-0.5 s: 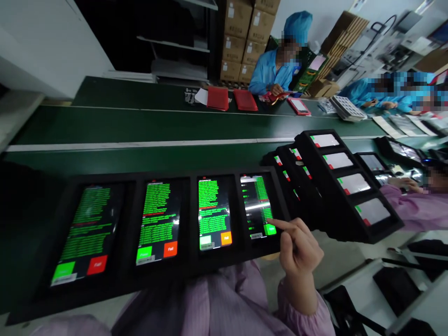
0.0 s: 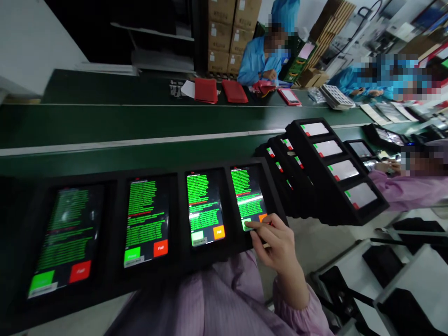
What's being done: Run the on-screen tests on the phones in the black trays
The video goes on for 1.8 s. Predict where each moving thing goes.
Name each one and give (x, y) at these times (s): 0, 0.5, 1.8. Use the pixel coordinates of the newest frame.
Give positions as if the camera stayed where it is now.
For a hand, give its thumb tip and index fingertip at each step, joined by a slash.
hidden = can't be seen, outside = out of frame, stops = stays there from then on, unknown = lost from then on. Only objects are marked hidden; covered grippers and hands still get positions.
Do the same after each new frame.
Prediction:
right hand: (254, 231)/(255, 250) (170, 277)/(179, 274) (154, 259)/(158, 265)

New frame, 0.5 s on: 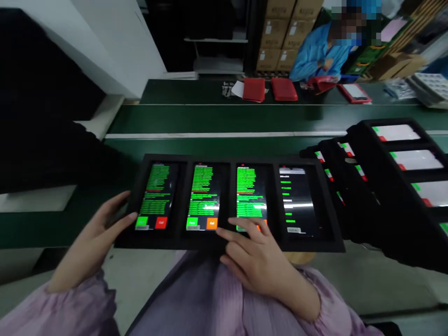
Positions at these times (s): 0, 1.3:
right hand: (219, 251)/(224, 253) (208, 233)/(210, 239)

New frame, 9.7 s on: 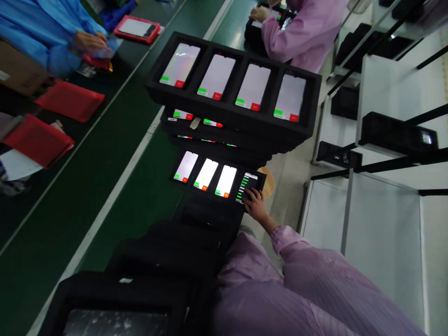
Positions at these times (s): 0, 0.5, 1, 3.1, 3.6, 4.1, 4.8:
black tray with four phones: hidden hidden outside outside outside (145, 325) outside
right hand: (244, 202)/(238, 199) (225, 189)/(215, 185) outside (121, 314)/(119, 291) (131, 267)/(155, 247) outside outside

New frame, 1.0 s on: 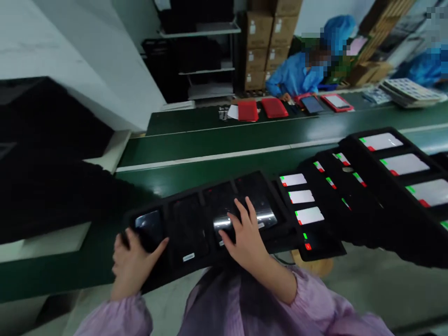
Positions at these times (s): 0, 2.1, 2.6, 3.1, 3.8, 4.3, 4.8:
black tray with four phones: (206, 225) (202, 226) (210, 222) (227, 220) (225, 220) hidden hidden
right hand: (218, 232)/(221, 216) (256, 204)/(258, 196) (285, 195)/(285, 199) (252, 220)/(244, 216) (251, 223)/(243, 221) (289, 211)/(285, 210) (222, 259)/(229, 264)

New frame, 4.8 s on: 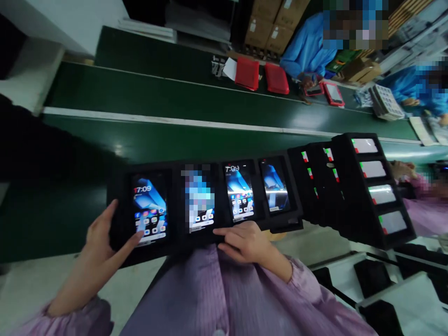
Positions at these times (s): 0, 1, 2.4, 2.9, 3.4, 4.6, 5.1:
right hand: (218, 246)/(221, 247) (205, 222)/(205, 226) (252, 215)/(245, 220) (241, 210)/(234, 211) (241, 206)/(232, 204) (285, 203)/(274, 201) (286, 198)/(276, 196)

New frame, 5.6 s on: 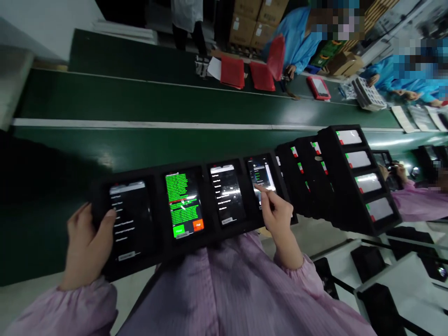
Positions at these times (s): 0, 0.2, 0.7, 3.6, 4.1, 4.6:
right hand: (260, 193)/(250, 189) (211, 215)/(205, 220) (181, 241)/(187, 246) (240, 188)/(233, 181) (231, 190)/(223, 184) (264, 181)/(256, 181)

